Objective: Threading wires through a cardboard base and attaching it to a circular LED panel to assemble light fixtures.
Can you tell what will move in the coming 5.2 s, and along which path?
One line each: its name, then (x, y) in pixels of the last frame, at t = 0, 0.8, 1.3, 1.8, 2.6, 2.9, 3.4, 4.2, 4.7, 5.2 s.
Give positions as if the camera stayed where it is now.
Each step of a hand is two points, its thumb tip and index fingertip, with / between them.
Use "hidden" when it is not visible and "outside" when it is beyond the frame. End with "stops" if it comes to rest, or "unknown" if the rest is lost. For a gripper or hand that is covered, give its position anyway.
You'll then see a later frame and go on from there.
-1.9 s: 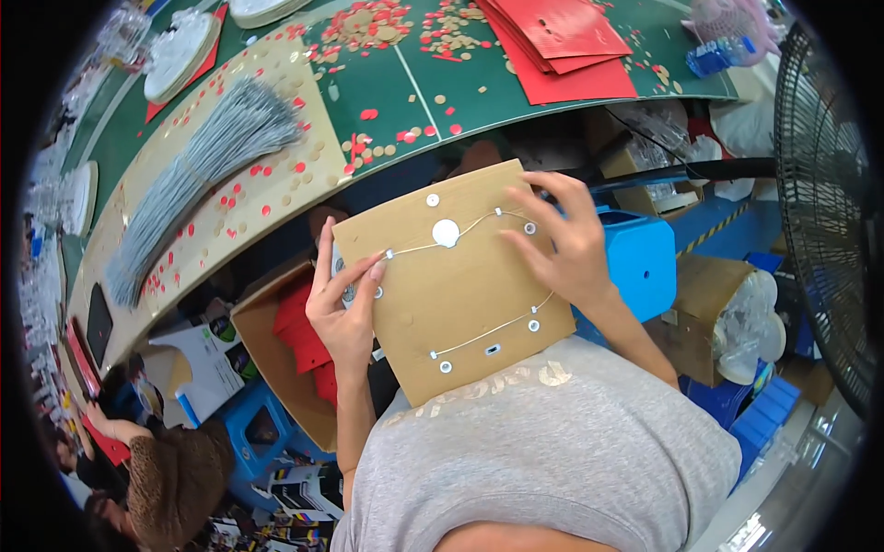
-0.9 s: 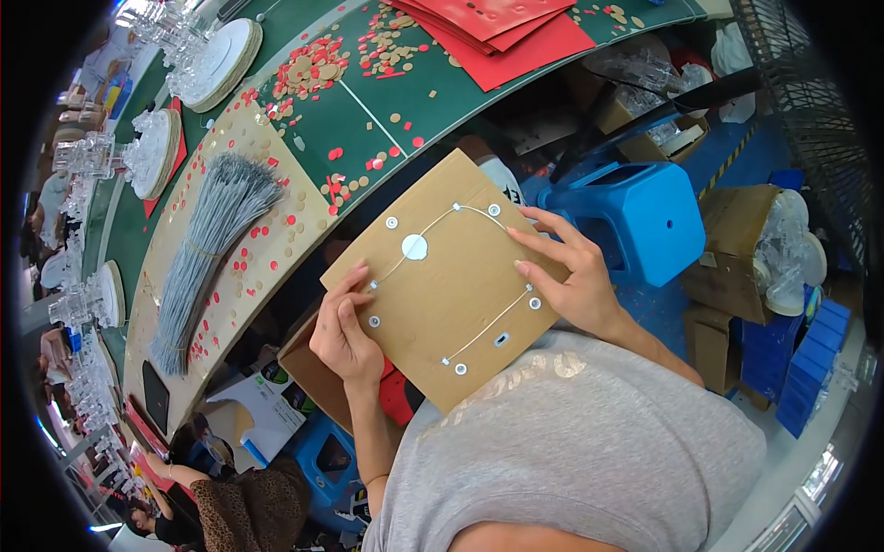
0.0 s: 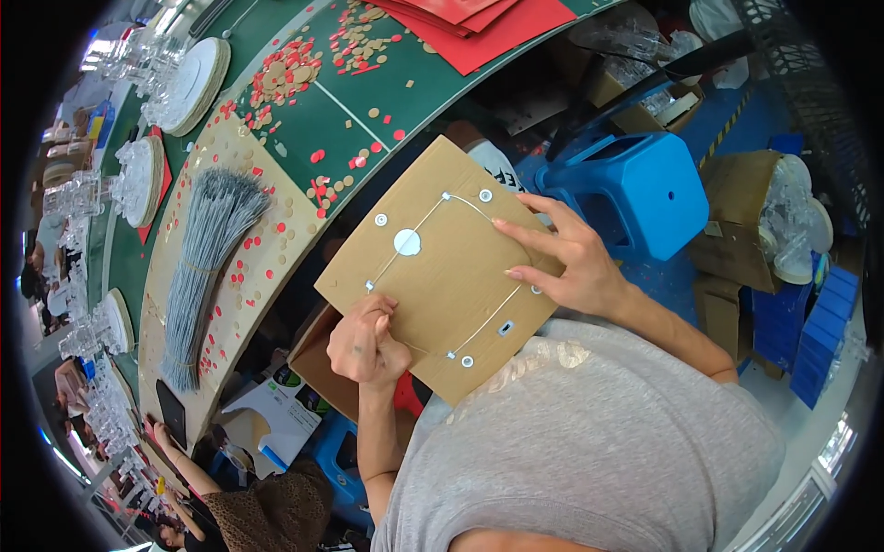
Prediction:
square cardboard base with red face: (439, 269) (442, 264) (472, 302) (473, 305) (476, 307) (477, 305) (469, 301) (471, 295) (478, 281) (473, 285)
thin silver wire tie: (430, 213) (501, 301) (514, 367) (513, 361) (515, 365) (519, 363) (512, 363) (517, 352) (526, 329) (515, 341)
left hand: (379, 306)/(382, 317) (396, 310)/(341, 289) (413, 303)/(400, 301) (419, 291)/(406, 285) (418, 328)/(411, 299) (409, 324)/(406, 307) (405, 318)/(398, 305) (423, 304)/(411, 297) (433, 277)/(422, 280) (401, 297)/(398, 260)
right hand: (514, 274)/(497, 223) (390, 269)/(360, 215) (449, 252)/(418, 258) (451, 263)/(428, 268) (454, 285)/(426, 287) (452, 285)/(429, 282) (444, 281)/(422, 279) (412, 276)/(411, 265) (412, 256)/(406, 250) (435, 274)/(430, 260)

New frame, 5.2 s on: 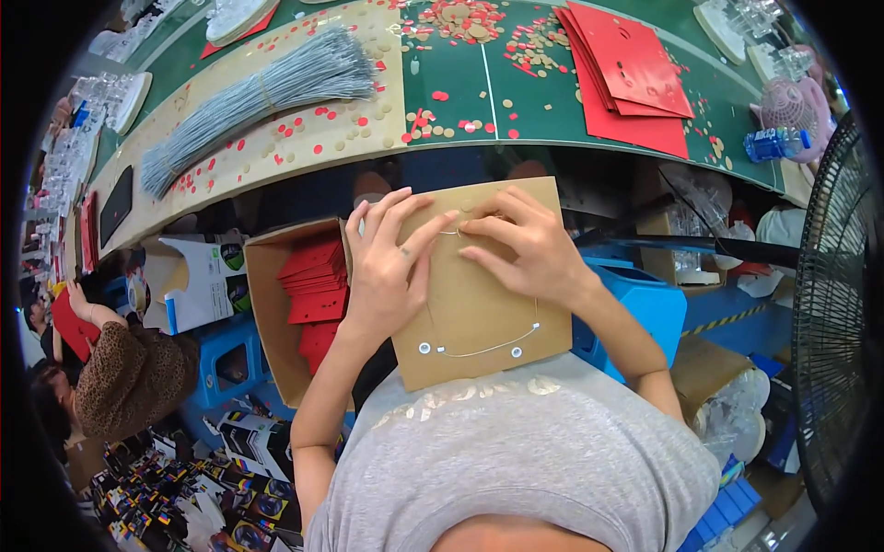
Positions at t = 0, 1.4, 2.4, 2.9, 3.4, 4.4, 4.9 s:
square cardboard base with red face: (470, 286) (476, 275) outside outside outside stops
crystal lamp with round white base: hidden hidden (651, 88) outside outside stops
crystal lamp with round white base: outside outside outside hidden (177, 275) (514, 255) (528, 261)
left hand: (420, 247)/(448, 215) (407, 236)/(432, 198) outside unknown
right hand: (466, 249)/(473, 234) (547, 217)/(545, 198) (697, 58)/(697, 29) outside outside (594, 226)/(573, 188) (584, 263)/(599, 229)

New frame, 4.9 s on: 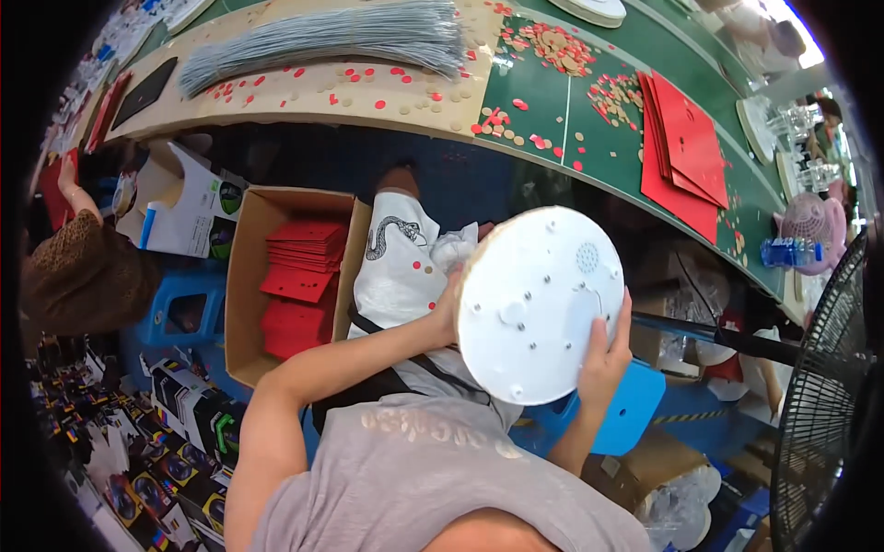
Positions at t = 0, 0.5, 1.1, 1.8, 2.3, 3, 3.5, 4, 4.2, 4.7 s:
crystal lamp with round white base: (539, 304) (499, 254) (504, 246) (486, 257) (494, 255) (493, 240) (495, 240) (494, 241) (497, 244) (505, 244)
square cardboard base with red face: (691, 138) (691, 138) (691, 138) (691, 138) (691, 138) (683, 136) (689, 143) (684, 135) (689, 135) (718, 125)
left hand: (468, 261)/(503, 277) (472, 325)/(454, 253) (421, 231)/(403, 171) (417, 330)/(410, 332) (414, 304)/(404, 334) (410, 278)/(395, 318) (407, 275)/(392, 315) (410, 280)/(392, 321) (412, 290)/(399, 323) (423, 283)/(403, 324)
right hand: (604, 317)/(625, 288) (565, 273)/(604, 233) (497, 356)/(498, 360) (541, 344)/(551, 331) (656, 138)/(679, 136) (657, 158)/(686, 160) (664, 164)/(681, 158) (670, 163)/(680, 155) (682, 167)/(686, 163) (738, 150)/(741, 143)

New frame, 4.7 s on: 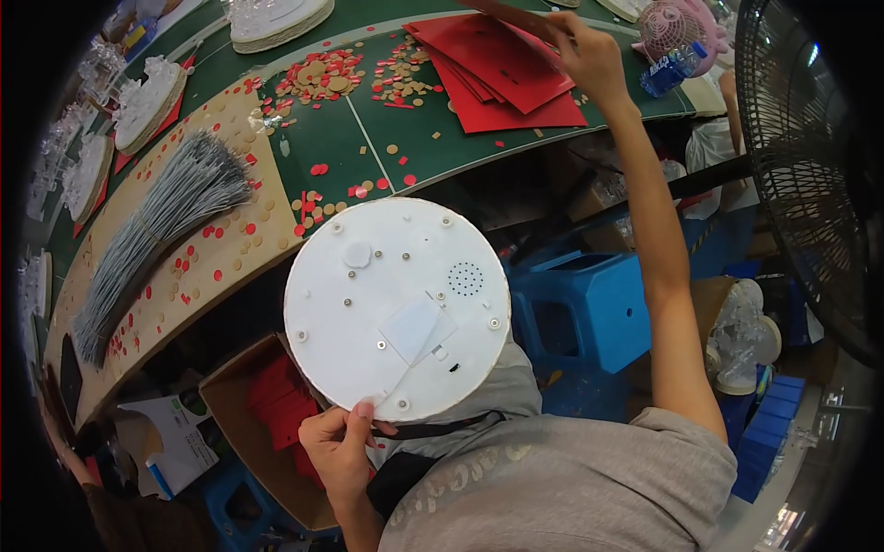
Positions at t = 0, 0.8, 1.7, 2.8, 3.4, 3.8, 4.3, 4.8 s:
crystal lamp with round white base: (396, 309) (391, 337) (351, 246) (335, 277) (336, 287) (352, 293) (343, 291) (355, 296)
square cardboard base with red face: (514, 17) (405, 192) (390, 319) (374, 339) (378, 343) (386, 347) (384, 341) (386, 351)
left hand: (361, 397)/(376, 434) (341, 380)/(369, 399) (345, 417)/(362, 413) (308, 373)/(256, 343) (320, 373)/(268, 311) (331, 358)/(286, 304) (328, 351)/(288, 302) (364, 413)/(246, 355)
right hand: (550, 24)/(547, 15) (593, 184)/(588, 167) (516, 307)/(494, 263) (494, 345)/(464, 319) (446, 298)/(401, 242) (449, 324)/(422, 246) (433, 313)/(399, 242) (447, 292)/(439, 246)

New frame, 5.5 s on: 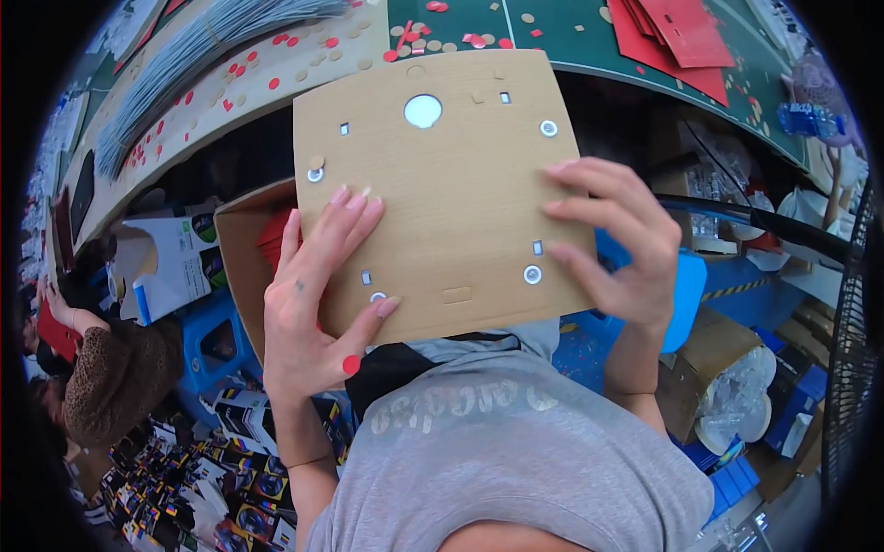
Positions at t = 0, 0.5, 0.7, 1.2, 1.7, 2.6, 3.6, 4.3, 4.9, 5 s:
crystal lamp with round white base: (423, 110) (430, 143) (436, 134) (420, 121) (423, 120) (424, 115) (429, 102) (436, 104) stops
square cardboard base with red face: (439, 196) (437, 216) (441, 205) (430, 198) (439, 192) (450, 201) (458, 180) (462, 180) (459, 170) (457, 170)
thin silver wire tie: hidden hidden hidden outside (656, 79) (675, 252) (725, 253) (555, 251) (672, 217) (664, 217)
left hand: (393, 305)/(362, 199) (489, 321)/(493, 232) (501, 324)/(498, 221) (496, 316)/(481, 203) (479, 305)/(499, 212) (486, 334)/(516, 269) (493, 329)/(522, 259) (499, 336)/(519, 251) (504, 273)/(518, 240) (504, 269)/(519, 237)
right hand: (560, 239)/(559, 202) (420, 28)/(399, 7) outside outside (791, 297)/(794, 284) (580, 256)/(564, 246) (590, 281)/(561, 239) (599, 284)/(578, 240) (552, 296)/(560, 226) (540, 316)/(555, 228)

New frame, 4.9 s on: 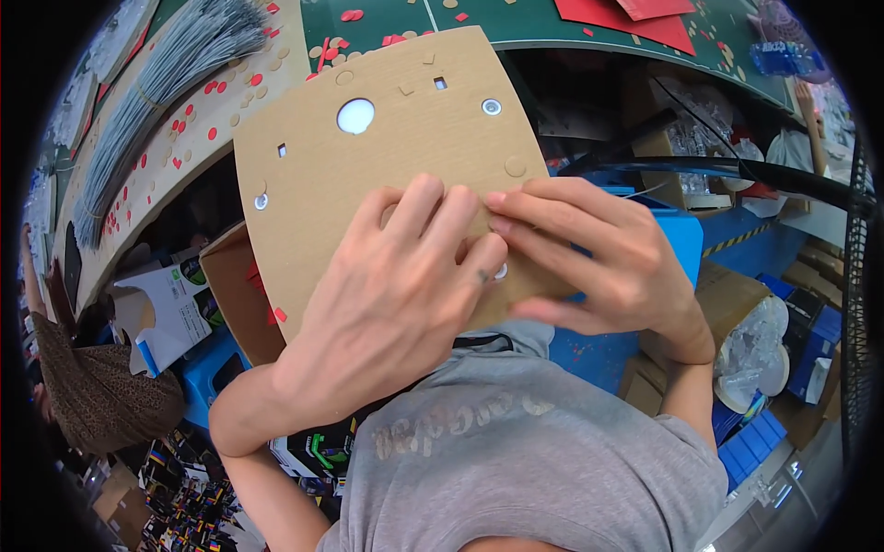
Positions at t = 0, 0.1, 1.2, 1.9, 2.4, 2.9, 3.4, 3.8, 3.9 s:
square cardboard base with red face: (394, 186) (392, 187) (392, 203) (386, 207) (389, 205) (386, 207) (389, 210) hidden hidden
thin silver wire tie: (642, 190) (632, 193) (608, 205) (584, 201) (599, 196) (403, 267) (600, 198) (573, 217) (571, 218)
left hand: (465, 283)/(469, 248) (463, 280)/(469, 245) (361, 309)/(325, 281) (406, 341)/(348, 299) (410, 341)/(351, 293) (407, 342)/(347, 294) (404, 346)/(349, 298) unknown
right hand: (520, 298)/(513, 225) (511, 321)/(508, 227) (457, 279)/(401, 260) (454, 295)/(366, 273) (458, 299)/(370, 271) (449, 293)/(371, 273) (460, 298)/(379, 278) (450, 311)/(372, 282) (444, 308)/(369, 283)

